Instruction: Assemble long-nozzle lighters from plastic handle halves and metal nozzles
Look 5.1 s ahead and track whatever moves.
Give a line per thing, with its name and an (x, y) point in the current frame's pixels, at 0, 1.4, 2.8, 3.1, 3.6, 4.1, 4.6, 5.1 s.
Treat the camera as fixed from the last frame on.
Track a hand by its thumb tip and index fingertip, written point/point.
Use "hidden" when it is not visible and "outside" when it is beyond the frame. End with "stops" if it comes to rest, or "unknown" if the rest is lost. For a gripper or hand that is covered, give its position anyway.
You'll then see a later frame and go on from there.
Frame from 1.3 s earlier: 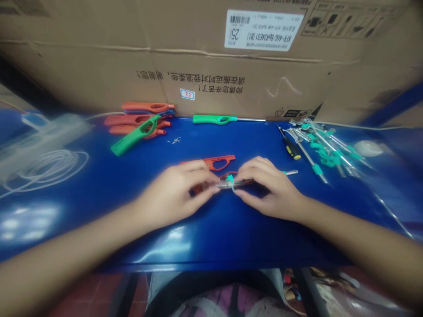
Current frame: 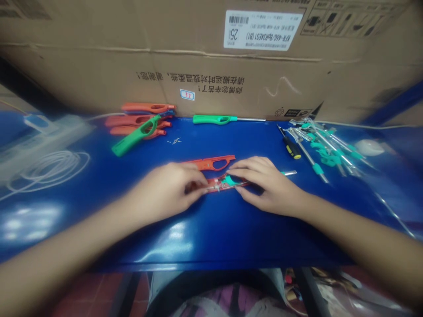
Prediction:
left hand: (208, 189)/(210, 189) (208, 184)/(213, 187) (208, 188)/(213, 188) (203, 184)/(208, 184) (206, 182)/(207, 179) (195, 168)/(201, 167) (195, 170)/(205, 166) (215, 190)/(231, 185)
right hand: (240, 187)/(227, 176) (237, 194)/(218, 184) (239, 196)/(222, 186) (243, 182)/(233, 171) (242, 183)/(237, 181) (242, 188)/(233, 186) stops

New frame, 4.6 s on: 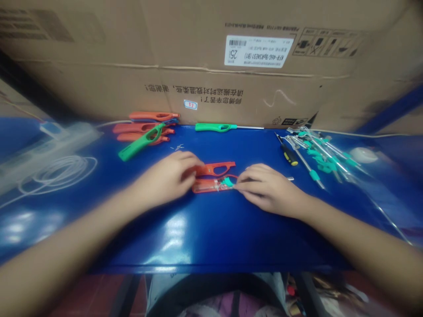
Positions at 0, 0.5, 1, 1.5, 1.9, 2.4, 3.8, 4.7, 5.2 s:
orange lighter body with metal nozzle: (221, 184) (229, 183) stops
left hand: (197, 175)/(206, 171) (216, 194)/(231, 189) (214, 192)/(232, 188) (214, 193)/(230, 187) (209, 183)/(219, 181) (214, 192)/(232, 189) (217, 194)/(234, 189) (215, 193)/(237, 190) (217, 193)/(237, 190)

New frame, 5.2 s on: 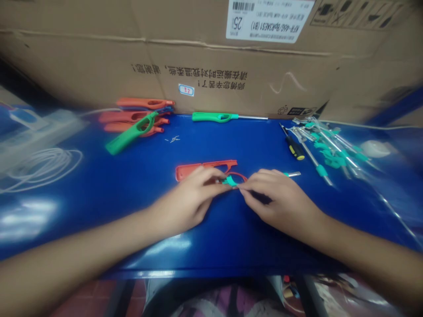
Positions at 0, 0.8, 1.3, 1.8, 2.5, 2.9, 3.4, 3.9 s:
orange lighter body with metal nozzle: (230, 181) (231, 183) (231, 183) (225, 185) (233, 188) (224, 185) stops
orange handle cover half: (206, 166) (206, 166) (206, 166) (208, 168) (228, 182) (220, 181) stops
left hand: (215, 191)/(238, 188) (215, 192)/(237, 188) (216, 193)/(236, 189) (180, 178)/(201, 172) (214, 183)/(222, 175) (214, 192)/(221, 176) (209, 193)/(214, 183) (210, 192)/(214, 183)
right hand: (243, 190)/(238, 193) (244, 193)/(242, 200) (245, 189)/(248, 200) (251, 174)/(240, 171) (240, 195)/(235, 171) (238, 189)/(232, 169) (234, 190)/(229, 175) (234, 190)/(232, 176)

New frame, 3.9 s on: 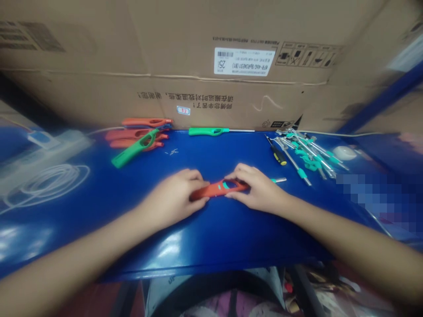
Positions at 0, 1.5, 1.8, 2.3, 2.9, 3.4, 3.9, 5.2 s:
orange lighter body with metal nozzle: (219, 191) (221, 199) (220, 188) (221, 183) (219, 179) (217, 191) (221, 187) (224, 189)
orange handle cover half: (214, 188) (218, 196) (216, 187) (217, 181) (213, 178) (210, 190) (215, 186) (220, 188)
black and yellow screwdriver: (278, 154) (278, 154) (278, 154) (278, 154) (278, 154) (278, 154) (278, 154) (212, 165)
left hand: (206, 197)/(210, 189) (217, 207)/(218, 197) (211, 199)/(212, 190) (207, 188)/(213, 181) (205, 187)/(211, 180) (212, 199)/(210, 199) (214, 195)/(214, 185) (211, 200)/(221, 188)
right hand: (228, 194)/(225, 182) (232, 201)/(224, 196) (233, 192)/(228, 184) (236, 186)/(233, 176) (240, 180)/(239, 177) (237, 193)/(237, 189) (238, 185)/(238, 183) (215, 167)/(209, 161)

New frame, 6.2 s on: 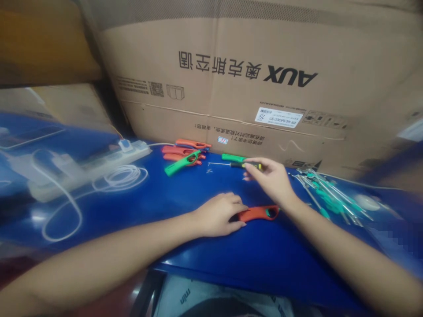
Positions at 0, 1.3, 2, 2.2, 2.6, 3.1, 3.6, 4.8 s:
orange lighter body with metal nozzle: (259, 214) (266, 208) stops
orange handle cover half: (255, 212) (263, 206) stops
black and yellow screwdriver: (243, 165) (283, 185) (281, 187) (282, 187) (281, 187) (281, 188) (281, 189) (284, 208)
left hand: (246, 225)/(250, 213) (247, 200)/(247, 201) (247, 205)/(249, 206) (247, 206)/(248, 207) (247, 207)/(248, 208) (247, 210)/(247, 210) (245, 211)/(246, 212) (247, 220)/(245, 224)
right hand: (244, 165)/(243, 163) (292, 172)/(288, 180) (289, 174)/(287, 180) (289, 174)/(287, 181) (289, 175)/(288, 181) (288, 176)/(288, 181) (290, 176)/(288, 181) (277, 222)/(285, 196)

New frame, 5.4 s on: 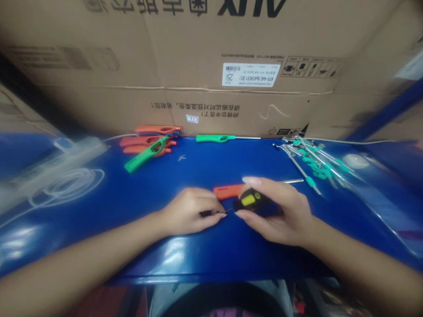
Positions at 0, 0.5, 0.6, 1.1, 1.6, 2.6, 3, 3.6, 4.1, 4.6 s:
orange lighter body with metal nozzle: (233, 192) (233, 192) (233, 192) (234, 196) (233, 197) (233, 204) (240, 205) (243, 203) (236, 203) (232, 204)
orange handle cover half: (229, 190) (229, 190) (229, 190) (231, 195) (230, 196) (230, 202) (236, 202) (240, 201) (234, 201) (231, 201)
black and yellow screwdriver: (249, 202) (257, 183) (260, 178) (255, 178) (250, 180) (239, 173) (232, 171) (238, 172) (234, 185) (247, 187)
tiny silver screw: (225, 211) (223, 201) (218, 197) (221, 200) (220, 199) hidden hidden hidden hidden hidden
left hand: (224, 216)/(223, 218) (226, 220)/(229, 194) (222, 212)/(227, 182) (219, 208)/(229, 193) (220, 209)/(229, 193) (225, 214)/(232, 201) (227, 216)/(236, 199) (226, 213)/(232, 204) (233, 214)/(231, 202) (232, 212)/(233, 202)
right hand: (239, 213)/(242, 180) (245, 200)/(267, 163) (247, 194)/(272, 157) (244, 191)/(266, 158) (241, 193)/(259, 160) (230, 190)/(231, 152) (224, 178)/(218, 153) (231, 171)/(217, 152) (238, 178)/(220, 156) (236, 187)/(223, 171)

